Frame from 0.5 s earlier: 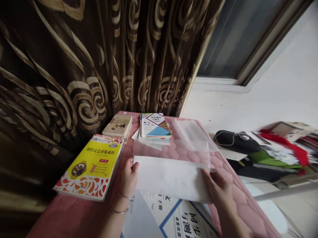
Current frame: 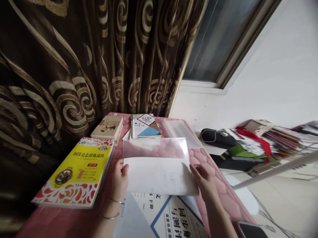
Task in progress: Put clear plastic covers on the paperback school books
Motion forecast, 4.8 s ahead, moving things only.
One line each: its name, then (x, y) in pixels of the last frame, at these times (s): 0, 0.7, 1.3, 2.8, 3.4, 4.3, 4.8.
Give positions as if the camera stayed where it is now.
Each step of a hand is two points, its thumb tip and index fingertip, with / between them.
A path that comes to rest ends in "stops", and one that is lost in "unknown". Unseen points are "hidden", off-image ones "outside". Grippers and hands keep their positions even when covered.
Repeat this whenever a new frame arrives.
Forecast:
clear plastic book cover with white backing: (158, 169) (158, 169) (159, 169) (159, 178) (154, 175) stops
right hand: (190, 165)/(192, 170) (192, 167)/(193, 174) (190, 168)/(193, 174) (184, 171)/(184, 172) (185, 173)/(182, 171) (185, 173)/(182, 172) (186, 169)/(184, 168)

